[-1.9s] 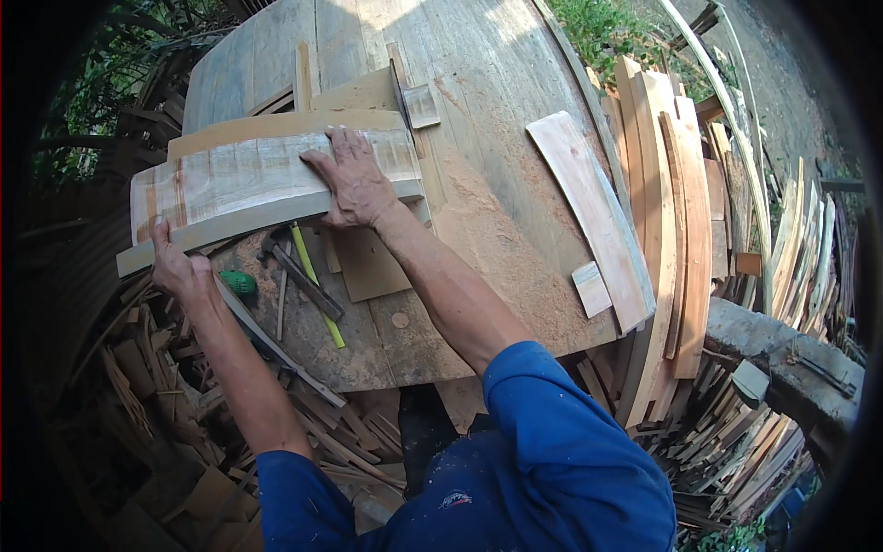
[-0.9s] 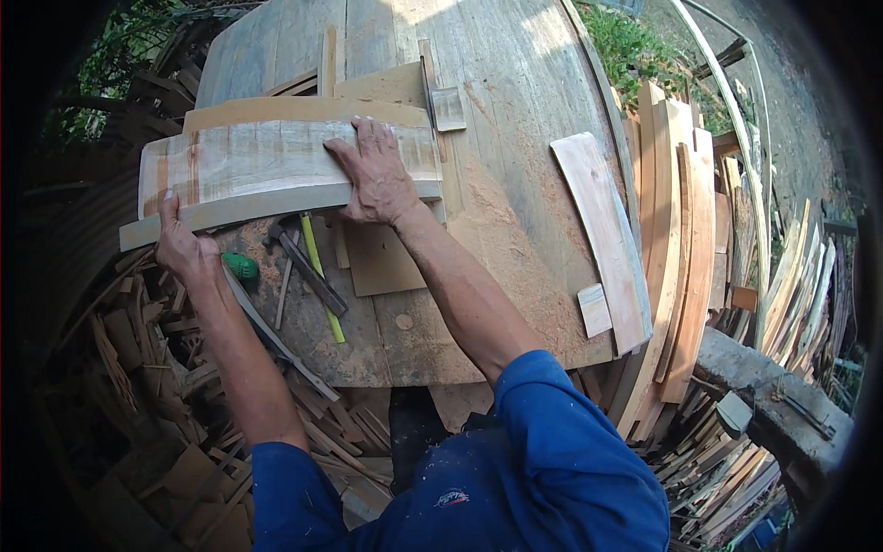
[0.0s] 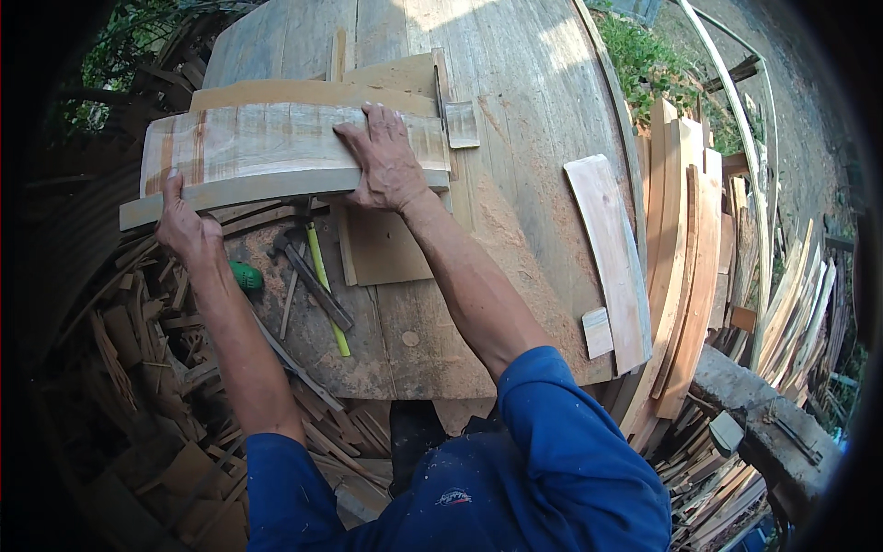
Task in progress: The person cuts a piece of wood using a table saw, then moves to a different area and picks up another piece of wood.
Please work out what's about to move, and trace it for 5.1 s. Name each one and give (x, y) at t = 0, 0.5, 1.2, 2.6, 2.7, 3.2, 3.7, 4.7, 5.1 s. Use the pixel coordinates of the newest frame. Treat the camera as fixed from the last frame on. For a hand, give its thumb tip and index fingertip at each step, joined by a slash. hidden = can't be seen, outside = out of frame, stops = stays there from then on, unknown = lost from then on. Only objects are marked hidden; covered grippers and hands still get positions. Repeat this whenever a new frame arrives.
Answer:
pale plank with brown stripes and saw marks: (292, 142) (292, 133) (298, 124) (299, 172) (298, 174) (290, 154) (287, 143) (291, 130) (294, 124)
wooden crosscut sled with fence: (298, 182) (298, 172) (301, 161) (306, 210) (305, 212) (297, 197) (294, 186) (296, 171) (297, 162)
left hand: (176, 170)/(174, 171) (175, 160)/(175, 163) (170, 149)/(172, 151) (169, 199)/(170, 196) (169, 200)/(170, 197) (176, 184)/(173, 185) (179, 172)/(172, 173) (177, 158)/(174, 159) (176, 152)/(174, 154)
right hand: (346, 187)/(343, 124) (347, 175)/(340, 115) (336, 169)/(336, 106) (345, 211)/(342, 151) (349, 213)/(341, 154) (359, 189)/(343, 138) (357, 182)/(343, 127) (344, 174)/(342, 112) (343, 167)/(341, 106)

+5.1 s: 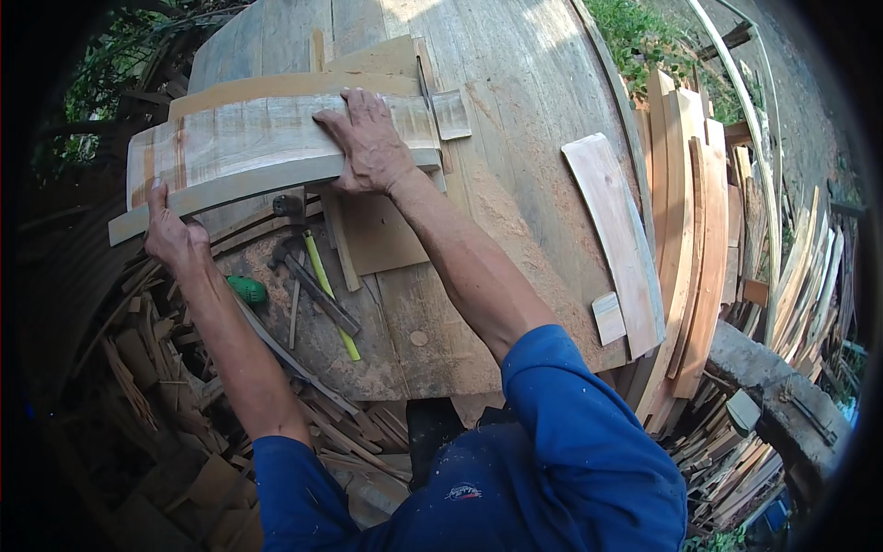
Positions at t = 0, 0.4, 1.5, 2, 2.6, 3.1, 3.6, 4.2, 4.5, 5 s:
pale plank with brown stripes and saw marks: (276, 135) (283, 124) (280, 113) (280, 110) (271, 107) (265, 109) (256, 103) (279, 173) (286, 186) (292, 168)
wooden crosscut sled with fence: (284, 174) (290, 165) (285, 152) (285, 148) (277, 146) (273, 145) (262, 137) (286, 215) (292, 231) (296, 216)
left hand: (160, 181)/(160, 182) (158, 174)/(161, 176) (150, 162)/(154, 168) (149, 158)/(154, 164) (146, 160)/(149, 165) (144, 164)/(148, 169) (137, 161)/(143, 169) (148, 231)/(155, 228) (148, 251)/(153, 246) (140, 221)/(144, 220)
right hand: (332, 172)/(322, 111) (328, 168)/(320, 107) (319, 151)/(310, 97) (317, 149)/(309, 92) (311, 147)/(301, 90) (305, 147)/(294, 93) (293, 146)/(287, 85) (327, 220)/(316, 155) (332, 240)/(320, 176) (347, 223)/(334, 158)

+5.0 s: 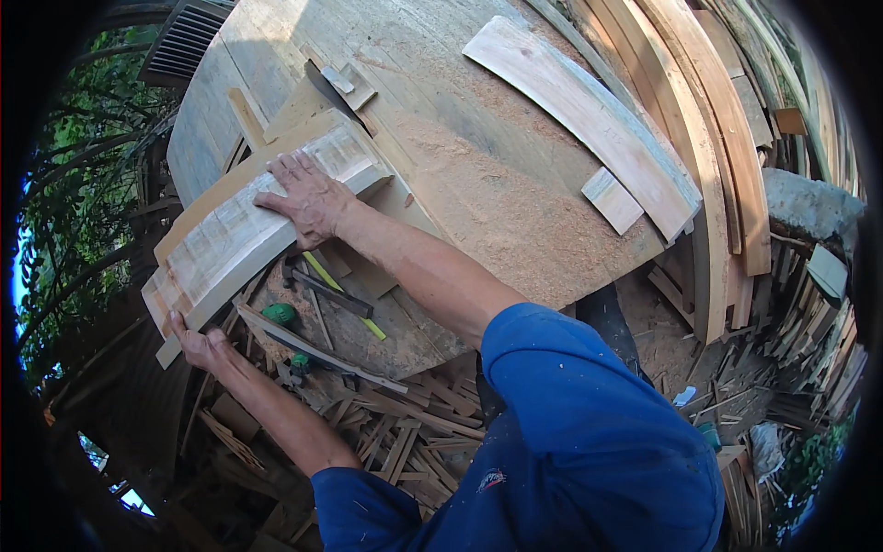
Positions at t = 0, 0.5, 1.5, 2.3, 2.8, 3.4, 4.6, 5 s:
pale plank with brown stripes and saw marks: (247, 218) (244, 214) (244, 210) (239, 217) (221, 221) (225, 218) (222, 207) (218, 198)
wooden crosscut sled with fence: (269, 248) (267, 245) (266, 241) (271, 240) (270, 225) (268, 223) (256, 212) (248, 203)
left hand: (171, 311)/(177, 308) (166, 309)/(173, 304) (165, 303)/(171, 297) (172, 298)/(177, 293) (179, 288)/(177, 289) (178, 286)/(178, 286) (175, 282)/(177, 281) (171, 280)/(175, 277)
right hand: (300, 235)/(260, 197) (298, 232)/(259, 193) (296, 223)/(260, 188) (293, 212)/(253, 183) (292, 202)/(247, 180) (284, 197)/(243, 179) (270, 198)/(230, 176) (258, 197)/(223, 173)

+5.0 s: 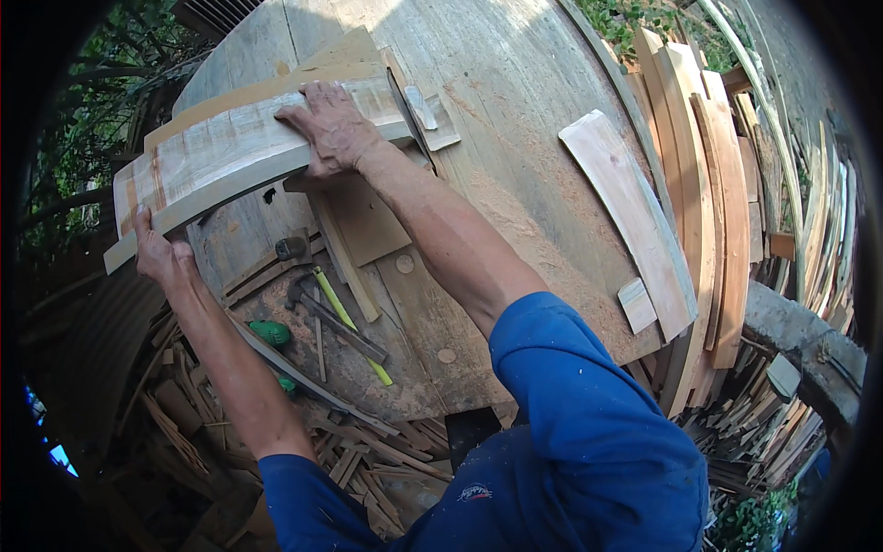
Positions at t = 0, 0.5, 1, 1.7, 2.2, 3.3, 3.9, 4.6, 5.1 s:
pale plank with brown stripes and saw marks: (252, 138) (249, 127) (271, 195) (291, 222) (300, 185) (515, 392) outside outside (657, 528)
wooden crosscut sled with fence: (265, 170) (259, 157) (284, 228) (309, 274) (313, 263) (344, 262) stops
smooth pinkish plank: (635, 221) (635, 221) (635, 221) (635, 221) (635, 221) (635, 221) (634, 224) (520, 480) (514, 539)
left hand: (142, 206)/(146, 207) (138, 195)/(144, 200) (154, 261)/(158, 258) (177, 267)/(179, 265) (158, 284)/(168, 275) (451, 431)/(459, 329) outside outside (650, 533)/(655, 516)
right hand: (299, 162)/(280, 110) (299, 162)/(278, 106) (333, 222)/(310, 164) (348, 248)/(346, 163) (331, 200)/(370, 157) (762, 337)/(750, 324) (638, 244)/(642, 192) (548, 483)/(508, 477) (579, 508)/(578, 496)

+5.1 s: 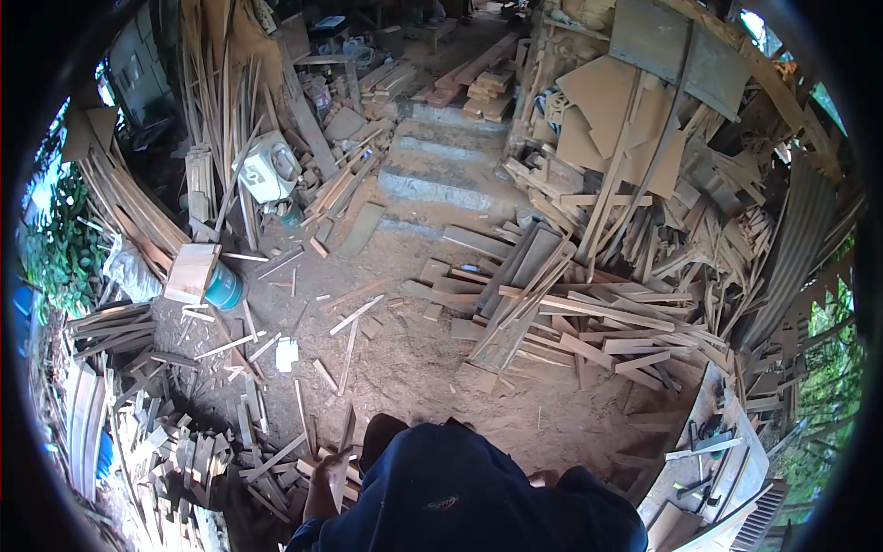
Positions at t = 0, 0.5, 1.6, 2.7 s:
pale plank with brown stripes and saw marks: (344, 448) (319, 423) (358, 94) (402, 68)
smooth pinkish plank: (558, 433) (492, 348) (364, 91) (409, 66)
left hand: (357, 448)/(356, 458) (320, 422)/(327, 432) (356, 89)/(360, 93) (403, 64)/(402, 72)
right hand: (530, 492)/(525, 492) (489, 375)/(505, 364) (403, 122)/(409, 110) (494, 82)/(493, 87)

